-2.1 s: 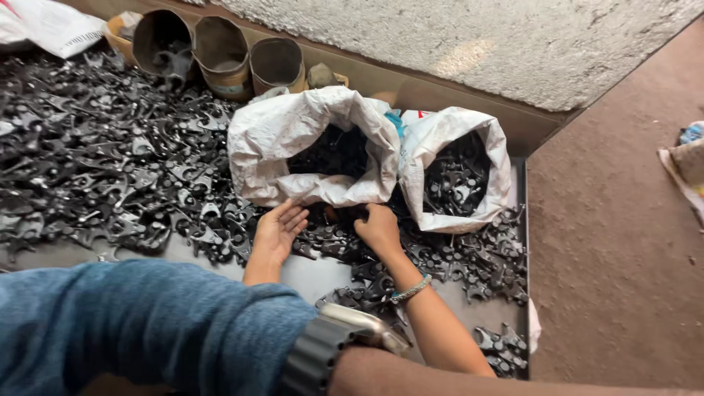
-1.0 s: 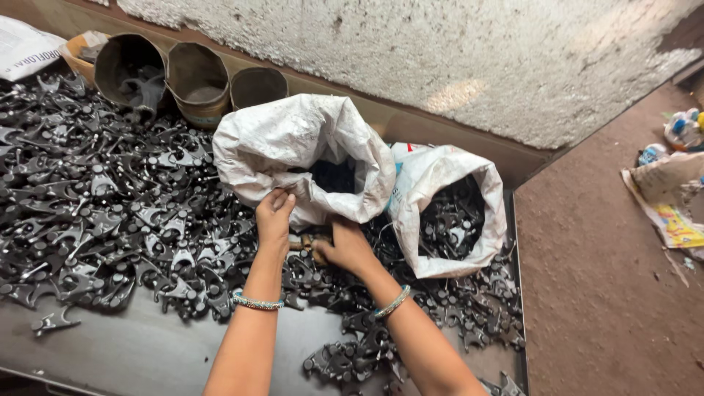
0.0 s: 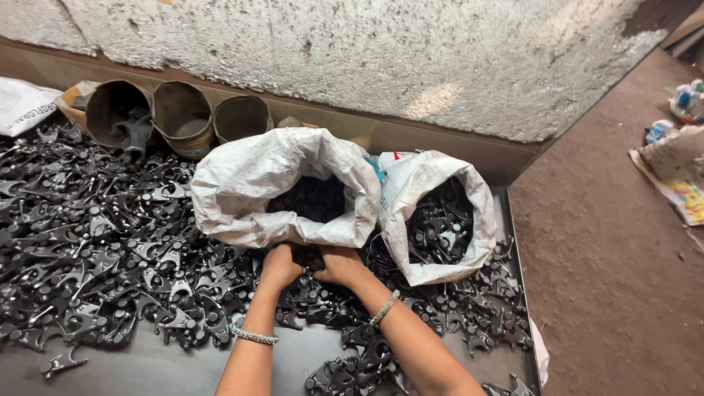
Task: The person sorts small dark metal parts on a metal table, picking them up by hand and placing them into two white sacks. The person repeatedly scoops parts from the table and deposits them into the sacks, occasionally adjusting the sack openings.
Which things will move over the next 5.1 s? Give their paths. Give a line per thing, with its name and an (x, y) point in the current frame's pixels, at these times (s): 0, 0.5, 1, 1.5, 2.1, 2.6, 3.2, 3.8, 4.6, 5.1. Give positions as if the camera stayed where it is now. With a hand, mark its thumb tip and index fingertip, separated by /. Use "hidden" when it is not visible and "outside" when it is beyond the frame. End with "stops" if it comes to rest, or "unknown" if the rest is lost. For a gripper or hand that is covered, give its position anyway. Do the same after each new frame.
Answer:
bunch of brown finger guards: (308, 259) (326, 257) outside outside outside outside outside outside stops
left hand: (311, 263)/(306, 240) (329, 267)/(323, 243) outside/(388, 377) outside outside/(326, 379) (352, 392)/(337, 349) outside/(361, 391) (341, 392)/(362, 349) outside/(304, 374) outside
right hand: (307, 275)/(303, 230) (324, 267)/(322, 250) outside/(401, 395) outside outside outside outside (408, 385)/(406, 367) outside/(391, 395) outside

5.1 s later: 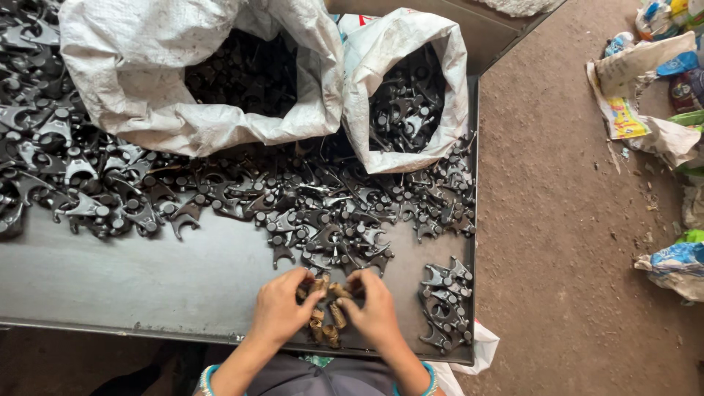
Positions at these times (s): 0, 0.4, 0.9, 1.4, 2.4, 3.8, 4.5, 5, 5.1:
left hand: (319, 292)/(309, 279) (318, 264)/(330, 247) (324, 268)/(339, 230) (310, 266)/(314, 218) (344, 299)/(347, 275) (331, 277)/(330, 261) (324, 268)/(324, 250) (297, 262)/(309, 214) (312, 260)/(306, 219)
right hand: (341, 300)/(351, 282) (362, 281)/(365, 271) (363, 260)/(359, 249) (346, 263)/(359, 246) (361, 282)/(365, 268) (334, 285)/(342, 267) (330, 303)/(341, 272) (346, 317)/(358, 249) (336, 309)/(337, 270)

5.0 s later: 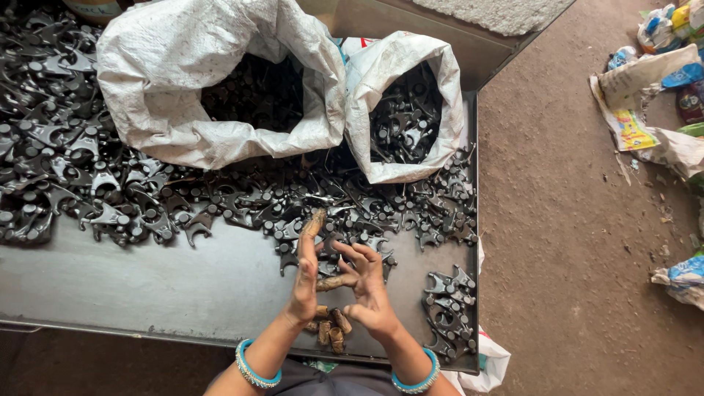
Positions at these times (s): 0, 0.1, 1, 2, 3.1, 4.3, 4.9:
left hand: (298, 260)/(310, 218) (313, 259)/(308, 222) (331, 283)/(314, 239) (333, 283)/(354, 233) (318, 253)/(330, 252) (352, 264)/(357, 247) (326, 326)/(315, 294)
right hand: (344, 312)/(355, 249) (335, 308)/(336, 270) (340, 284)/(333, 275) (319, 271)/(321, 293) (337, 272)/(350, 261) (357, 270)/(367, 241) (349, 328)/(350, 297)

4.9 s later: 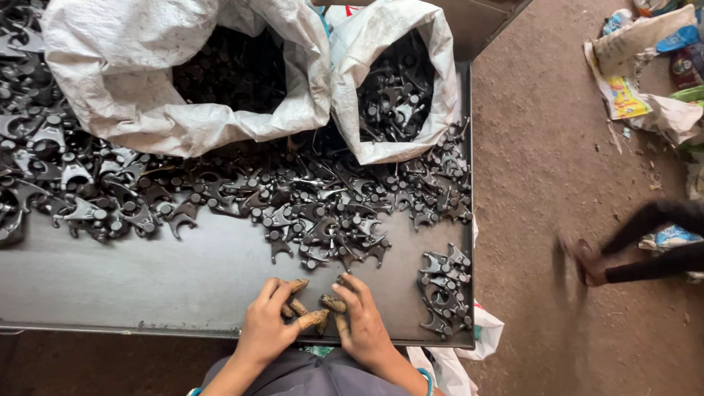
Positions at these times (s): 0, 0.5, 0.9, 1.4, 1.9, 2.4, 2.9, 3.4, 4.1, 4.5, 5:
left hand: (315, 315)/(302, 284) (322, 264)/(326, 260) (302, 251)/(314, 251) (306, 276)/(303, 278) (318, 268)/(328, 268) (313, 258)/(330, 261) (256, 239)/(286, 232) (229, 238)/(267, 230) (254, 233)/(298, 235) (283, 236)/(315, 230) (290, 215)/(296, 195)
right hand: (339, 315)/(339, 284) (332, 287)/(360, 254) (345, 306)/(370, 268) (322, 335)/(317, 311) (325, 308)/(343, 282) (322, 319)/(338, 273) (334, 303)/(317, 280) (319, 298)/(309, 286) (339, 288)/(332, 282) (337, 275)/(327, 266) (346, 290)/(337, 240)

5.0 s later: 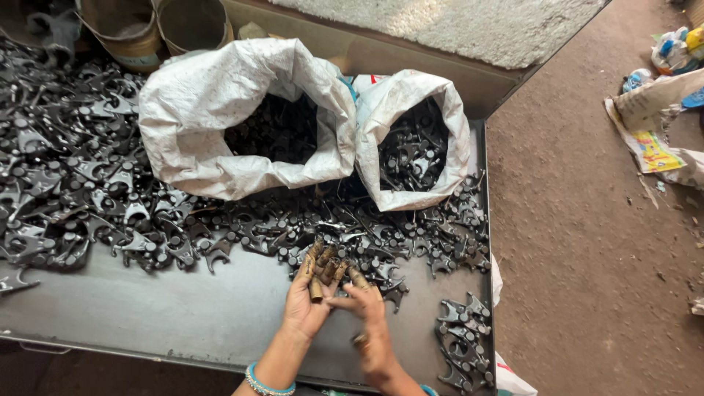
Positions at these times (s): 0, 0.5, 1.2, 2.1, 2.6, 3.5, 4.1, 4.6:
large white woven sack: (249, 119) (249, 119) (249, 119) (258, 80) (253, 94) (239, 62) (244, 110) (244, 110)
left hand: (311, 256)/(317, 238) (323, 270)/(331, 246) (317, 288)/(328, 299) (295, 143)/(292, 139) (293, 169)/(278, 157) (271, 143)/(260, 112) (295, 222)/(286, 212) (330, 295)/(334, 289)
right hand: (358, 331)/(352, 283) (362, 331)/(358, 271) (364, 323)/(341, 285) (330, 139)/(310, 148) (380, 188)/(349, 198) (271, 136)/(279, 127) (351, 318)/(361, 304) (343, 324)/(363, 297)

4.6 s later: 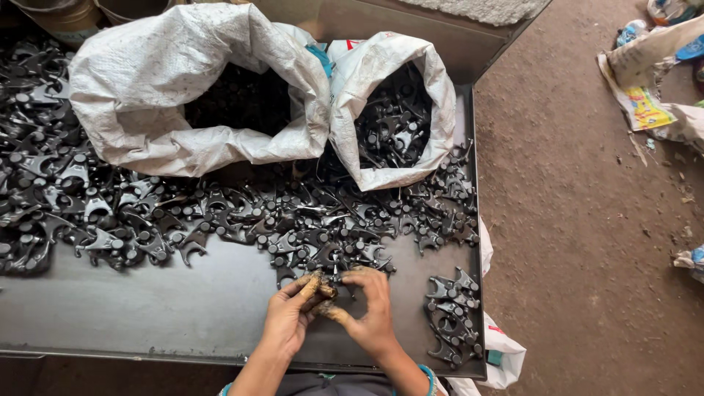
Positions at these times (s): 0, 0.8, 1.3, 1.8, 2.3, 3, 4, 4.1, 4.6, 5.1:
large white woven sack: (200, 90) (200, 90) (200, 90) (195, 53) (198, 80) (208, 99) (201, 119) stops
dark metal fork part: hidden hidden hidden hidden hidden hidden hidden hidden (352, 306) (364, 316)
left hand: (313, 280)/(317, 273) (302, 277)/(315, 276) (283, 212)/(291, 217) (270, 135)/(259, 114) (273, 212)/(263, 168) (248, 168)/(256, 161) (316, 296)/(294, 250) (316, 288)/(295, 244) (294, 298)/(282, 270) (294, 324)/(275, 303)
right hand: (326, 310)/(345, 282) (321, 319)/(314, 291) (313, 246)/(311, 221) (250, 110)/(260, 75) (263, 170)/(276, 146) (349, 324)/(351, 296) (356, 313)/(352, 297) (371, 302)/(365, 290) (334, 325)/(356, 302) (368, 328)/(379, 316)

